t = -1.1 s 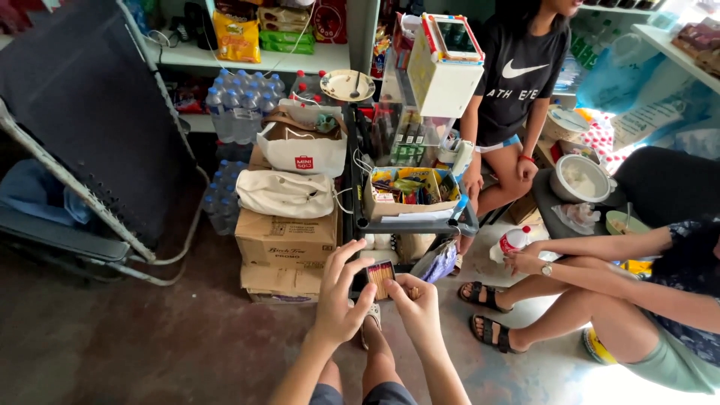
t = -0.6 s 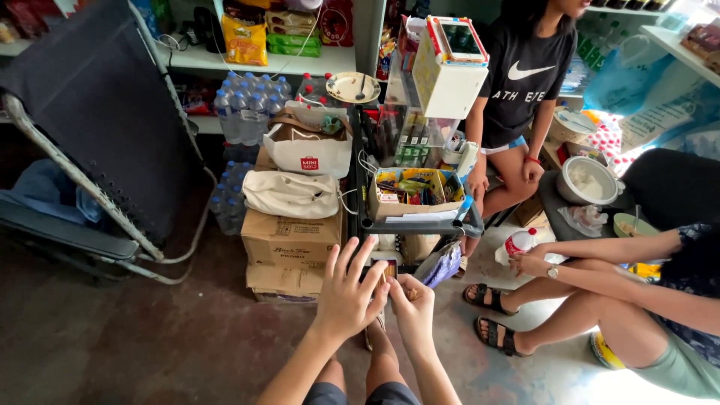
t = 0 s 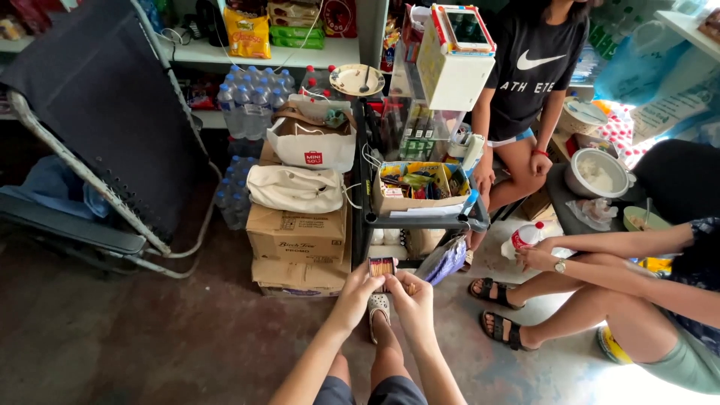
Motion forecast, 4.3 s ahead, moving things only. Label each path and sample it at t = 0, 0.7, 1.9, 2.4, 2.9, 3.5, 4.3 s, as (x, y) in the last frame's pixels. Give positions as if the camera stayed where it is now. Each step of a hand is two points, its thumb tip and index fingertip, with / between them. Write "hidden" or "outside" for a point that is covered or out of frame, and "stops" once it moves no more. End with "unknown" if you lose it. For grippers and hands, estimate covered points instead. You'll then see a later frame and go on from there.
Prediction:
open matchbox tray with matches: (382, 269) (368, 277) (372, 289) (368, 286) (363, 285) (374, 294) (380, 291)
left hand: (383, 275)/(394, 261) (370, 271)/(384, 261) (395, 288)/(387, 279) (387, 289)/(381, 281) (386, 287)/(379, 281) (361, 269)/(386, 277) (364, 265)/(388, 275)
right hand: (388, 274)/(392, 295) (376, 278)/(390, 297) (417, 255)/(412, 265) (411, 254)/(411, 260) (420, 257)/(416, 266) (384, 279)/(387, 287) (380, 284)/(399, 294)

